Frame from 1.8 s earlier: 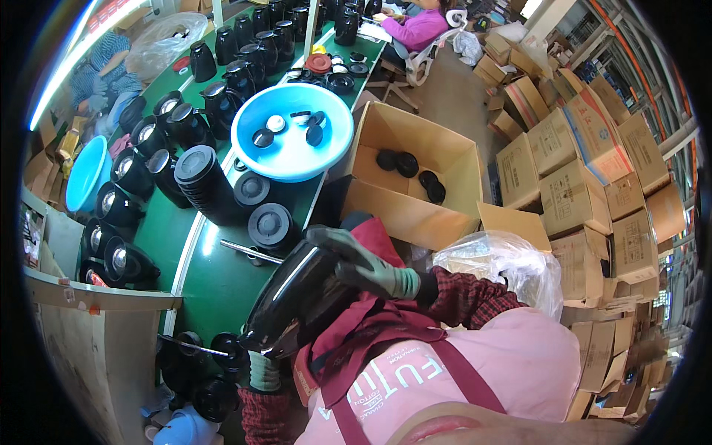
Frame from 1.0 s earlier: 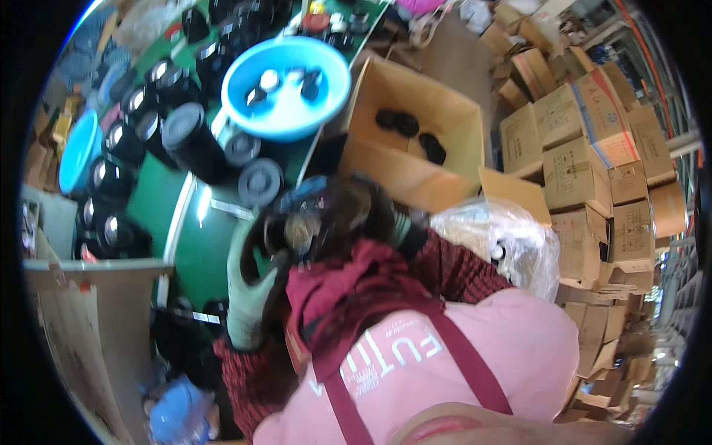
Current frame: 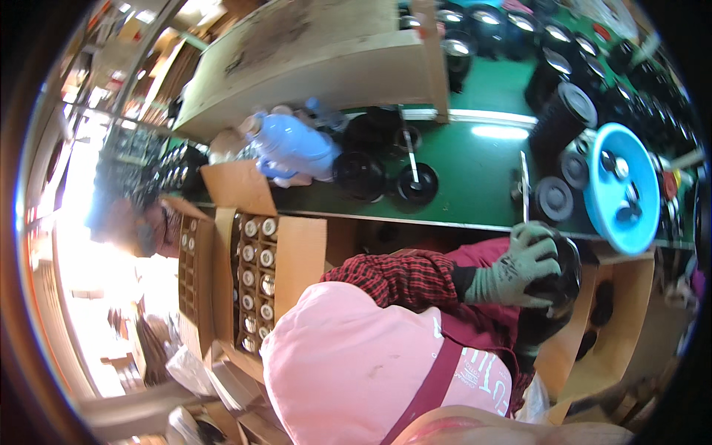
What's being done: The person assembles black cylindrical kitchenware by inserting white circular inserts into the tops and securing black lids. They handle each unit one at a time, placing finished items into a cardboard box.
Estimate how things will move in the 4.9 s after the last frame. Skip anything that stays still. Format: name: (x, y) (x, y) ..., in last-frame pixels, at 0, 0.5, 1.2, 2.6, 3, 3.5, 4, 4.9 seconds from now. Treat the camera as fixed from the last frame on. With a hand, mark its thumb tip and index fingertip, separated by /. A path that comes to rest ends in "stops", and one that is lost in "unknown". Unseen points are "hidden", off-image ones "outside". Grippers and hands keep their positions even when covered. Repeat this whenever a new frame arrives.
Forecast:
black thermos jug: (551, 278) (560, 290) (552, 310) (535, 300) (539, 310) stops
metal T-handle wrench: (523, 189) (523, 189) (523, 189) (558, 209) (570, 290) (564, 298) (544, 291) (541, 271)
black round base cap: hidden hidden (587, 309) (548, 291) (544, 293) (538, 299) (522, 291) (513, 280)
left hand: (544, 303)/(555, 274) (548, 325)/(577, 275) (505, 303)/(539, 266) (516, 282)/(545, 257) (560, 279)/(570, 269) (542, 283)/(551, 276) (562, 251)/(571, 232) (527, 255)/(540, 261)
right hand: (545, 297)/(569, 288) (545, 296)/(571, 286) (573, 318)/(578, 300) (546, 236)/(555, 225) (558, 298)/(567, 281) (579, 293)/(570, 280) (566, 267)/(572, 259) (536, 269)/(542, 279)

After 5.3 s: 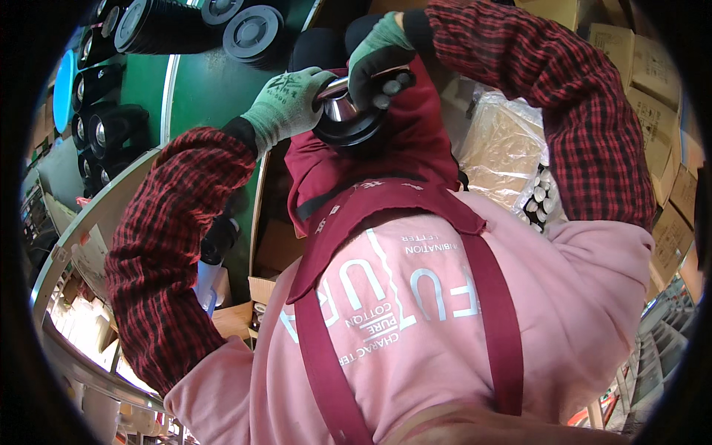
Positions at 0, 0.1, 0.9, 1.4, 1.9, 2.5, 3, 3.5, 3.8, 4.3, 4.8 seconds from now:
black thermos jug: (354, 133) (354, 133) (352, 117) (247, 164) (213, 130) stops
metal T-handle wrench: (342, 91) (335, 94) (285, 15) (229, 67) (216, 73) stops
black lid with white stopper: outside outside outside outside outside outside outside outside outside (239, 132) (172, 158)
black round base cap: (348, 120) (343, 122) (359, 101) hidden hidden hidden hidden hidden hidden hidden hidden
left hand: (319, 101)/(332, 80) (318, 103)/(332, 81) (356, 143)/(331, 88) (222, 201)/(215, 176) (197, 149)/(196, 141) (173, 149)/(147, 139) (251, 98)/(210, 87) (272, 97)/(222, 84) (269, 101)/(212, 93) (264, 150)/(196, 125) (198, 161)/(149, 155)
right hand: (360, 106)/(373, 106) (354, 109)/(368, 108) (305, 57)/(315, 46) (241, 90)/(252, 72) (225, 127)/(230, 90) (308, 72)/(299, 41) outside outside outside (242, 135)/(222, 127) (240, 145)/(242, 112)

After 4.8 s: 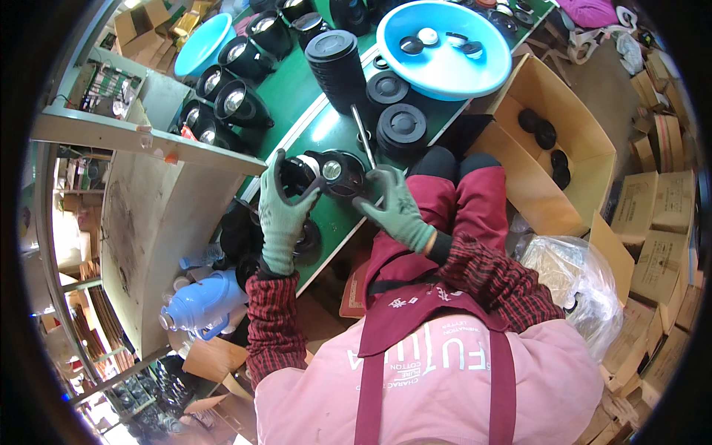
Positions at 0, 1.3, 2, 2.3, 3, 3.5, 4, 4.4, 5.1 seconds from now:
black lid with white stopper: (299, 172) (293, 195) (295, 196) (303, 180) (339, 166) (330, 165) (335, 165) (339, 161) (328, 168)
left hand: (324, 190)/(286, 153) (301, 192)/(294, 182) (300, 198)/(281, 184) (317, 185)/(290, 165) (349, 182)/(326, 147) (347, 177)/(316, 160) (338, 189)/(330, 146) (348, 180)/(331, 141) (310, 146)/(319, 108)
right hand: (358, 202)/(372, 177) (343, 157)/(341, 156) (356, 163)/(359, 148) (360, 202)/(365, 153) (348, 201)/(365, 159) (344, 197)/(357, 161) (345, 196)/(359, 160) stops

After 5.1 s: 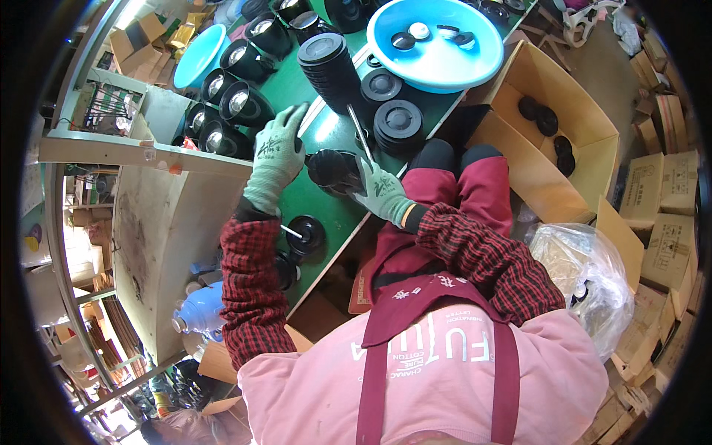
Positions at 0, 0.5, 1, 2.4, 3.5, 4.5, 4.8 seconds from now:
black thermos jug: (337, 174) (339, 175) (333, 172) (340, 189) (288, 74) stops
black thermos jug: (245, 105) (245, 105) (245, 105) (245, 105) (243, 108) (401, 206) (390, 216)
black lid with white stopper: (328, 168) (329, 170) (324, 167) (333, 184) (274, 58) stops
left hand: (307, 148)/(313, 112) (330, 149)/(309, 131) (336, 189)/(317, 141) (335, 211)/(344, 173) (262, 117)/(249, 98) (357, 235)/(364, 218) (360, 239)/(361, 216)
right hand: (351, 196)/(361, 156) (352, 197)/(361, 157) (356, 198)/(362, 157) (365, 188)/(348, 162) (375, 223)/(371, 211) (443, 207)/(442, 194) (445, 192)/(432, 183)

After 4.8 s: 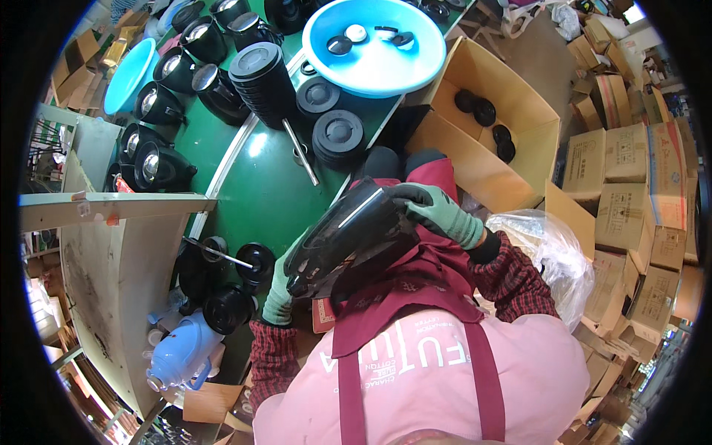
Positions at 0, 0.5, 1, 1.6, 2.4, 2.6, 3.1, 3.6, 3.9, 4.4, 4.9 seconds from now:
black thermos jug: (345, 238) (317, 237) (285, 201) (250, 203) (306, 214) (310, 215) (352, 234) (383, 235) (381, 244) (388, 240) (382, 233)
black round base cap: (338, 131) (338, 131) (338, 131) (336, 133) (346, 165) (354, 168) (393, 178) (418, 186) (421, 195) stops
left hand: (315, 264)/(312, 238) (302, 268)/(303, 250) (280, 219)/(294, 203) (280, 228)/(287, 218) (295, 238)/(287, 222) (292, 230)/(282, 212) (291, 244)/(276, 213) (310, 239)/(297, 204) (316, 242)/(299, 207) (323, 243)/(316, 205) (323, 247)/(305, 202)
right hand: (398, 205)/(383, 197) (373, 227)/(349, 190) (339, 171)/(324, 137) (324, 157)/(322, 116) (348, 213)/(325, 133) (360, 215)/(339, 139) (368, 158)/(338, 152) (403, 176)/(373, 147) (417, 175)/(381, 141) (421, 175)/(387, 159) (418, 171)/(396, 138)

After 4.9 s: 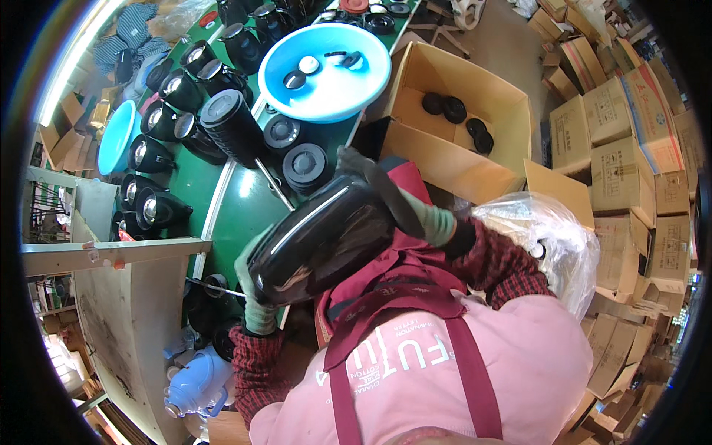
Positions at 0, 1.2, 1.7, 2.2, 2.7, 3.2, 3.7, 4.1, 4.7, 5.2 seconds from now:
black thermos jug: (323, 239) (364, 242) (374, 235) (381, 233) (387, 226) stops
metal T-handle wrench: (275, 185) (275, 185) (275, 185) (275, 185) (358, 173) (374, 199) (376, 201) (348, 210) (349, 213) (372, 221)
black round base cap: (373, 198) hidden hidden (371, 207) (375, 208) (378, 220) (387, 211) (359, 225) (359, 237) (379, 244)
left hand: (295, 265)/(272, 228) (372, 281)/(352, 254) (381, 279)/(364, 251) (291, 195)/(261, 183) (335, 197)/(338, 170) (353, 215)/(365, 189) (391, 158)/(396, 148) (362, 225)/(370, 216) (334, 221)/(342, 205) (358, 232)/(377, 212)
right hand: (362, 179)/(341, 154) (388, 218)/(364, 204) (410, 202)/(386, 193) (364, 205)/(360, 189) (413, 130)/(386, 128) (405, 143)/(381, 166) (337, 242)/(323, 236) (324, 189)/(325, 185) (350, 211)/(365, 203) (389, 233)/(401, 229)

